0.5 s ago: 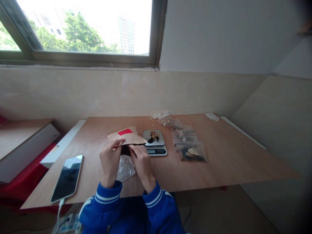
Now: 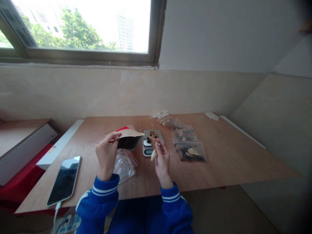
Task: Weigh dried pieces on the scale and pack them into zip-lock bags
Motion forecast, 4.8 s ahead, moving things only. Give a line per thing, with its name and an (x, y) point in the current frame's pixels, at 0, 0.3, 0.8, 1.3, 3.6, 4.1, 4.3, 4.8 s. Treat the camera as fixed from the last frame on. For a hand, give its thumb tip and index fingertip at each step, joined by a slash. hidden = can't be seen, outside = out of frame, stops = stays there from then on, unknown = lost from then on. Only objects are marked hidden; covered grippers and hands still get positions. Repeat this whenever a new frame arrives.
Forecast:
pale dried slice: (154, 155) (158, 159) (158, 159) (159, 161) hidden hidden hidden hidden
left hand: (118, 138)/(121, 135) (118, 137)/(120, 134) (117, 136)/(119, 134) (117, 138)/(120, 135) (117, 150)/(117, 146) (118, 149)/(118, 145) stops
right hand: (157, 144)/(156, 140) (167, 139)/(167, 138) (162, 138)/(162, 135) (158, 162)/(157, 160) (113, 141)/(110, 142) unknown

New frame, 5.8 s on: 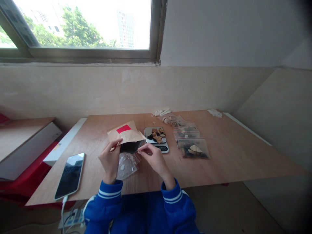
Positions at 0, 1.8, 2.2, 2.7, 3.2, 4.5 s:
brown paper pouch with red label: (126, 136) (127, 137) (127, 137) (126, 135) (125, 125) (118, 122)
clear zip-lock bag: (128, 166) (128, 166) (128, 166) (128, 166) (128, 166) (127, 158)
left hand: (119, 143)/(121, 139) (121, 147)/(122, 143) (120, 146)/(122, 142) (116, 138)/(117, 134) (114, 118)/(115, 115) (134, 156)/(133, 162)

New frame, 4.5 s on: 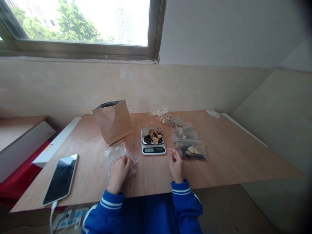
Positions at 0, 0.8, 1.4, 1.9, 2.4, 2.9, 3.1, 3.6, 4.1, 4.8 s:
clear zip-lock bag: (123, 160) (130, 150) (131, 149) (131, 149) (132, 148) (131, 148) (130, 147) (130, 146) (132, 149) (132, 148)
bunch of brown and black dried pieces: (153, 136) (153, 136) (152, 137) (152, 136) (142, 140) (132, 147) (130, 146) (130, 147) (135, 147) (134, 148)
left hand: (130, 158)/(129, 165) (130, 144)/(129, 153) (133, 141)/(133, 150) (133, 141)/(133, 150) (134, 143)/(138, 142) (126, 142)/(131, 145) (123, 142)/(127, 148) (123, 142)/(127, 147) (126, 142)/(130, 140) (125, 143)/(129, 147)
right hand: (169, 153)/(166, 151) (156, 142)/(159, 134) (155, 140)/(155, 135) (160, 137)/(156, 133) (138, 142)/(137, 138) (145, 134)/(143, 130) (143, 140)/(145, 131) (145, 135)/(144, 134) (130, 142)/(130, 140) (151, 131)/(153, 127)

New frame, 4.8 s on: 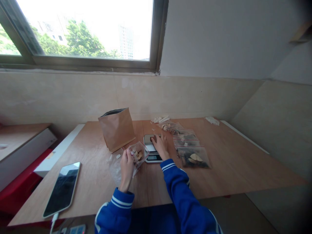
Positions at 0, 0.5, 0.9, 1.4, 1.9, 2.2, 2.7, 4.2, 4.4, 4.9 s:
clear zip-lock bag: (137, 155) (137, 154) (136, 154) (135, 154) (142, 155) (145, 162) (145, 166) (153, 167) stops
bunch of brown and black dried pieces: (137, 155) (137, 155) (137, 154) (135, 154) (142, 157) (144, 163) (144, 168) (154, 171) (154, 170) (152, 169)
left hand: (129, 150)/(133, 154) (127, 150)/(131, 154) (127, 150)/(131, 150) (123, 152)/(127, 149) (134, 160)/(138, 159) (138, 156)/(135, 151) (134, 153)/(136, 158) (136, 157)/(140, 158) (141, 160)/(142, 161) (137, 159)/(137, 160)
right hand: (154, 138)/(155, 134) (162, 138)/(160, 137) (140, 143)/(137, 142) (142, 144)/(141, 140) (149, 155)/(148, 147) (156, 156)/(154, 151) (157, 164)/(156, 164) (168, 156)/(168, 161) (166, 158)/(165, 160) (165, 159)/(163, 158)

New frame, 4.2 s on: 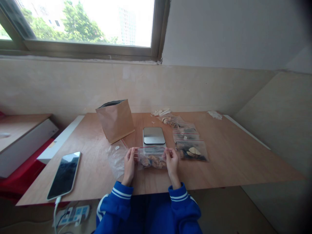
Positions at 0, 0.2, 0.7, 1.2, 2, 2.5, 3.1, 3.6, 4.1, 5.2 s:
left hand: (135, 149)/(138, 150) (139, 151)/(140, 152) (136, 150)/(135, 151) (137, 150)/(136, 149) (135, 151)/(136, 150) (137, 151)/(138, 150) (138, 152)/(138, 153) (140, 152)/(141, 152) (141, 153)/(141, 153) (143, 155)/(143, 154)
right hand: (167, 148)/(166, 153) (165, 150)/(164, 152) (163, 151)/(162, 150) (166, 150)/(161, 149) (167, 150)/(162, 150) (165, 151)/(161, 149) (165, 152)/(162, 153) (163, 151)/(161, 151) (162, 152)/(160, 152) (156, 154)/(155, 154)

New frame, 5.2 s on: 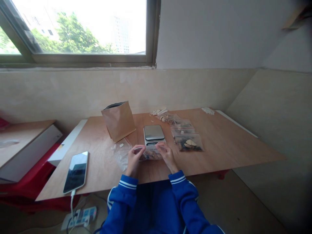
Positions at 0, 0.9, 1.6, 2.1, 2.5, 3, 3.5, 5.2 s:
brown paper pouch with red label: (119, 121) (119, 121) (119, 121) (119, 121) (119, 121) (119, 121) (122, 121) (128, 139)
clear zip-lock bag: (151, 153) (153, 154) (153, 153) (157, 153) (160, 155) (194, 151) hidden (189, 143)
bunch of brown and black dried pieces: (151, 155) (153, 156) (153, 155) (158, 155) (160, 158) (194, 153) hidden (188, 145)
left hand: (146, 148)/(145, 148) (149, 149)/(149, 149) (149, 148)/(150, 148) (143, 144)/(150, 148) (142, 140)/(152, 150) (115, 124)/(118, 122) (110, 109)/(111, 112) (134, 152)/(135, 146)
right hand: (157, 146)/(156, 147) (155, 148)/(154, 149) (154, 147)/(153, 147) (169, 141)/(159, 145) (173, 142)/(164, 146) (203, 147)/(210, 143) unknown

